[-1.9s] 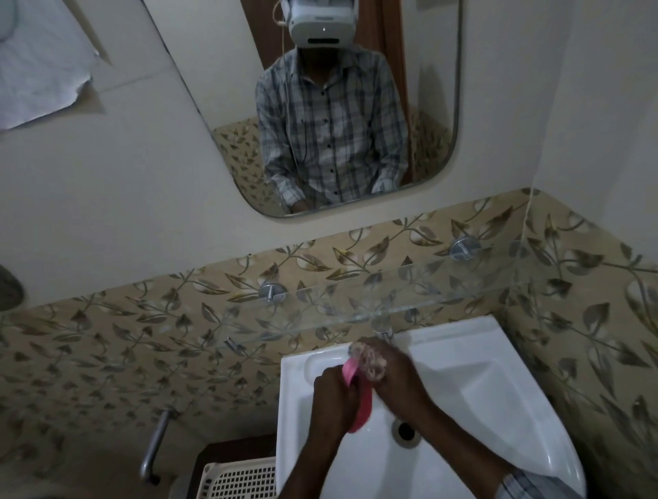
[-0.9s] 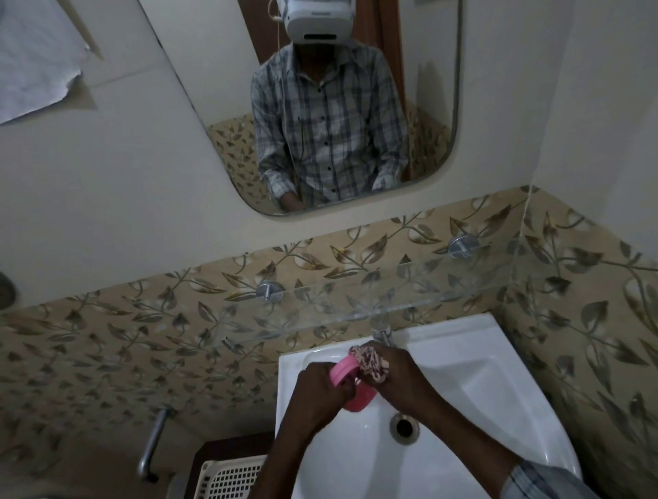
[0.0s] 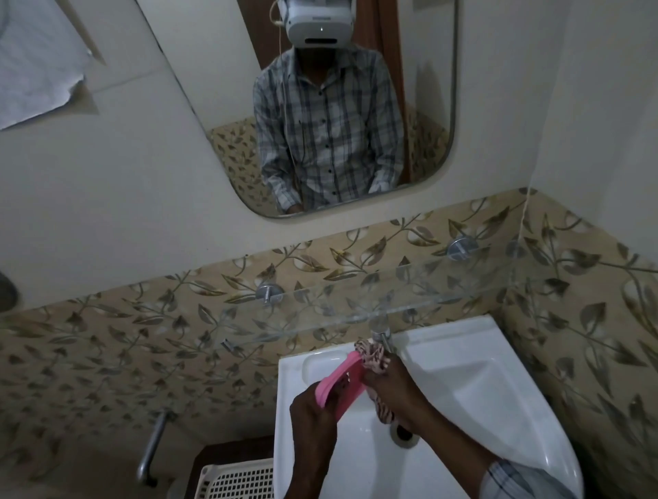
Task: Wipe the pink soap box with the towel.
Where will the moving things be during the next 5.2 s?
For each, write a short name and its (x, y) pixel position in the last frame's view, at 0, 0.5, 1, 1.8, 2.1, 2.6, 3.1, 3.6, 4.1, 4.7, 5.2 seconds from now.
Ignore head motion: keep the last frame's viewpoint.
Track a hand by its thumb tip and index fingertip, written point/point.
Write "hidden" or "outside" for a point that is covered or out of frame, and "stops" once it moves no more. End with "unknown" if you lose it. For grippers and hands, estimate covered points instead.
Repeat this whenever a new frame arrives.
pink soap box base: (342, 384) (343, 369) (325, 377) (334, 400) (342, 401) (343, 392) (342, 388) (351, 378) (325, 384) (339, 398) (345, 412)
checked towel: (375, 368) (373, 367) (360, 413) (355, 415) (341, 379) (341, 398) (360, 408) (333, 402) (381, 373) (384, 380) (384, 403)
left hand: (341, 385)/(349, 385) (340, 354)/(347, 361) (319, 367)/(334, 367) (323, 368)/(348, 377) (323, 376)/(354, 378) (334, 375)/(355, 379) (330, 372)/(355, 373) (335, 374)/(355, 376) (310, 362)/(340, 368) (328, 386)/(359, 382) (347, 402)/(364, 391)
right hand: (365, 371)/(355, 361) (355, 360)/(354, 353) (346, 411)/(340, 407) (333, 408)/(329, 392) (350, 359)/(342, 341) (347, 399)/(333, 391) (369, 400)/(354, 391) (344, 396)/(329, 382) (378, 371)/(372, 358) (363, 363)/(370, 355) (354, 376)/(347, 375)

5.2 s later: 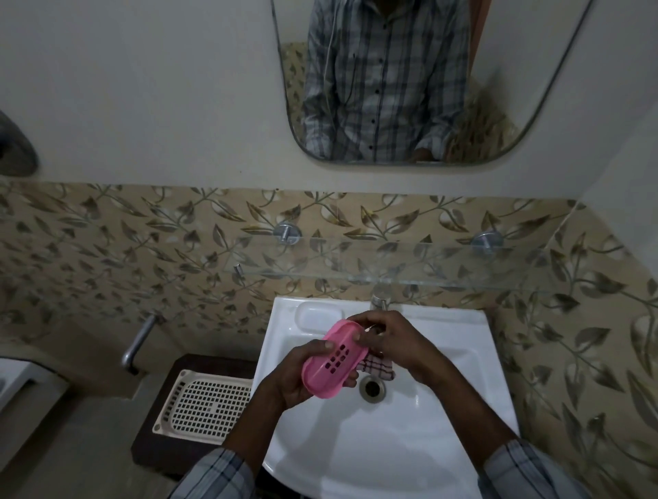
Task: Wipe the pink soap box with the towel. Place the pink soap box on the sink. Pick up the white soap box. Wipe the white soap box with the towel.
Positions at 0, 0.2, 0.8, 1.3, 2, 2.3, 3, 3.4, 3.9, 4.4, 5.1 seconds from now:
pink soap box base: (335, 358) (352, 363) (438, 316) (423, 327) stops
white soap box lid with floral label: (319, 316) (319, 316) (319, 316) (319, 316) (319, 316) (319, 316) (320, 332) (345, 359) (350, 348) (355, 338) (344, 348)
checked towel: (376, 360) (337, 327) (317, 347) (315, 367) (381, 353) (383, 374) (388, 373) (392, 365) (399, 365) (400, 364) (370, 337)
left hand: (344, 350)/(358, 346) (371, 374)/(368, 343) (315, 353)/(316, 338) (311, 370)/(314, 356) (331, 345)/(330, 327) (311, 337)/(298, 295) (321, 359)/(306, 309) (340, 380)/(349, 327) (339, 366)/(384, 335) (358, 350)/(343, 302) (339, 322)/(353, 326)
right hand: (355, 330)/(348, 327) (362, 337)/(365, 336) (462, 327)/(465, 331) (445, 328)/(458, 344) (378, 363)/(375, 345) (382, 381)/(379, 363) (387, 378)/(388, 365) (391, 368)/(392, 358) (396, 359)/(394, 354) (401, 362)/(401, 353) (362, 342)/(372, 324)

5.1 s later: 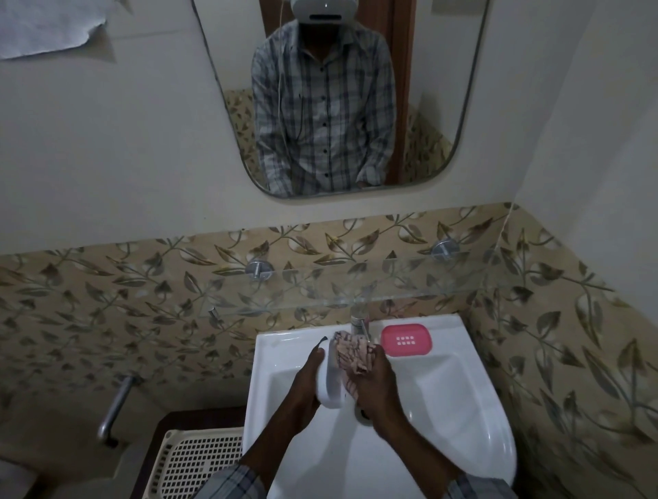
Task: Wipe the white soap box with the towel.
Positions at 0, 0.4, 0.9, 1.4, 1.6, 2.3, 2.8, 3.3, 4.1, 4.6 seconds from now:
white soap box lid with floral label: (329, 374) (321, 382) (323, 385) (328, 362) (330, 363) (338, 359) (328, 361) (331, 363) (330, 374) (319, 373)
checked towel: (354, 358) (341, 408) (335, 411) (346, 370) (355, 363) (344, 376) (363, 339) (342, 351) (334, 351) (361, 349)
left hand: (322, 349)/(336, 350) (324, 353)/(340, 368) (327, 354)/(336, 369) (328, 350)/(323, 324) (334, 362)/(325, 326) (326, 331)/(347, 352) (297, 338)/(330, 345) (313, 342)/(339, 346) (313, 344)/(338, 350) (305, 342)/(333, 371)
right hand: (347, 364)/(353, 345) (340, 391)/(325, 379) (340, 407)/(326, 391) (340, 363)/(331, 361) (335, 365)/(333, 356) (335, 372)/(332, 380) (364, 333)/(359, 325) (340, 351)/(338, 338) (339, 364)/(340, 339) (357, 342)/(357, 328)

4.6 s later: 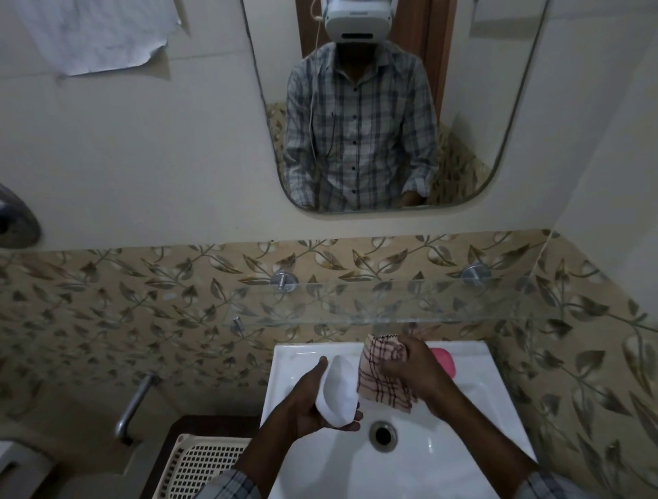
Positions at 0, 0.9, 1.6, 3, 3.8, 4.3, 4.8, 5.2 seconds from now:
white soap box lid with floral label: (338, 392) (342, 382) (359, 374) (360, 382) (342, 367) (342, 379) (347, 391) (335, 366)
checked towel: (383, 371) (348, 395) (382, 351) (374, 377) (365, 400) (367, 390) (355, 371) (356, 410)
left hand: (326, 359)/(352, 391) (339, 346)/(352, 366) (366, 377)/(367, 367) (344, 363)/(354, 368) (314, 364)/(317, 347) (324, 349)/(309, 368) (333, 364)/(350, 372) (333, 349)/(319, 340)
right hand: (380, 364)/(380, 349) (357, 397)/(351, 401) (379, 356)/(375, 339) (377, 366)/(374, 359) (368, 376)/(374, 373) (361, 394)/(359, 361) (345, 349)/(338, 345) (362, 364)/(351, 374)

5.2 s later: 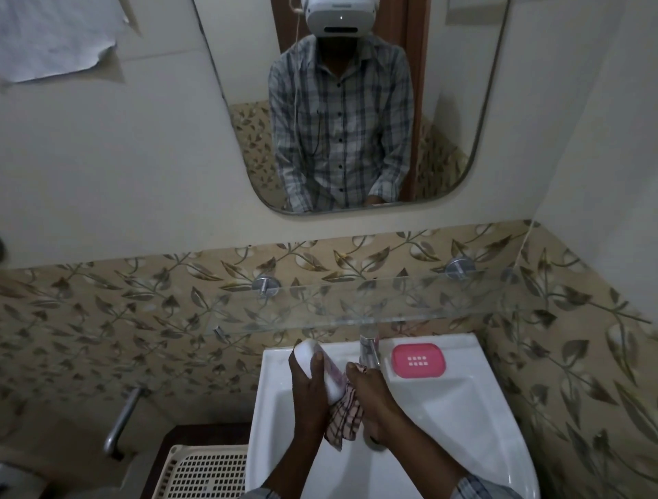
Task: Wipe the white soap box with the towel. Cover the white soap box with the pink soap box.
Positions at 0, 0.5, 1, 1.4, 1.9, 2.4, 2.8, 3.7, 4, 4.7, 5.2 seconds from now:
pink soap box base: (417, 361) (417, 361) (417, 361) (417, 361) (417, 361) (417, 361) (418, 367) (375, 364) (373, 363) (368, 375) (361, 299)
white soap box lid with floral label: (321, 370) (312, 378) (289, 376) (298, 391) (330, 363) (314, 369) (319, 372) (361, 366) (362, 364) (359, 379) (359, 288)
checked towel: (344, 414) (360, 391) (346, 394) (323, 356) stops
left hand: (317, 353)/(304, 344) (308, 374)/(307, 365) (285, 380)/(288, 364) (291, 390)/(296, 375) (334, 359)/(331, 357) (317, 363)/(321, 362) (322, 370)/(326, 371) (369, 364)/(369, 349) (367, 362)/(367, 347) (342, 378)/(335, 369) (343, 292)/(337, 293)
right hand: (348, 366)/(338, 378) (371, 361)/(361, 365) (345, 376)/(340, 375) (328, 367)/(328, 368) (335, 380)/(338, 358) (416, 365)/(422, 376) (420, 374)/(430, 382) (373, 350)/(373, 353) (368, 351)/(370, 348) (371, 389)/(384, 364) (383, 281)/(389, 283)

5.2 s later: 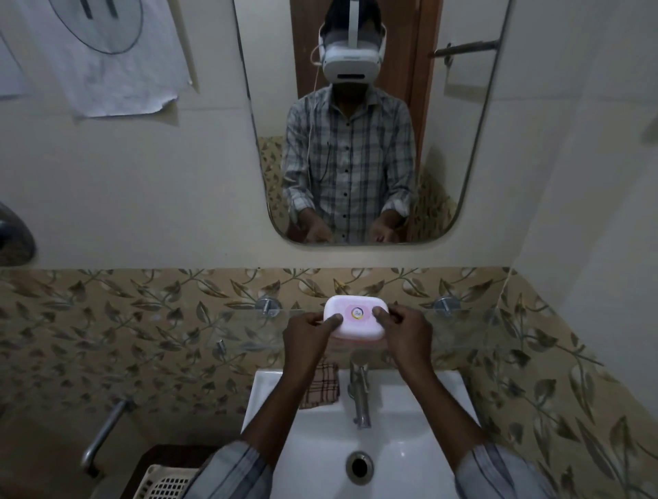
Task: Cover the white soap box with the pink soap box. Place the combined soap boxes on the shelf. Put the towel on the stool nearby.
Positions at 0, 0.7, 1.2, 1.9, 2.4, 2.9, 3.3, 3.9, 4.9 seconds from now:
checked towel: (320, 385) (320, 385) (320, 385) (320, 385) (315, 382) (314, 385) (323, 396) (304, 412) outside
left hand: (340, 316)/(335, 317) (342, 308)/(326, 331) (297, 337)/(304, 334) (293, 404)/(277, 398) (305, 375)/(308, 384) (300, 376)/(296, 374) (336, 429)/(317, 391) (269, 417)/(275, 413) unknown
right hand: (377, 310)/(382, 313) (371, 303)/(379, 310) (397, 317)/(394, 313) (330, 420)/(321, 401) (320, 413)/(322, 373) (319, 398)/(317, 388) (316, 406)/(315, 401) (331, 391)/(329, 386) (199, 496)/(198, 475)

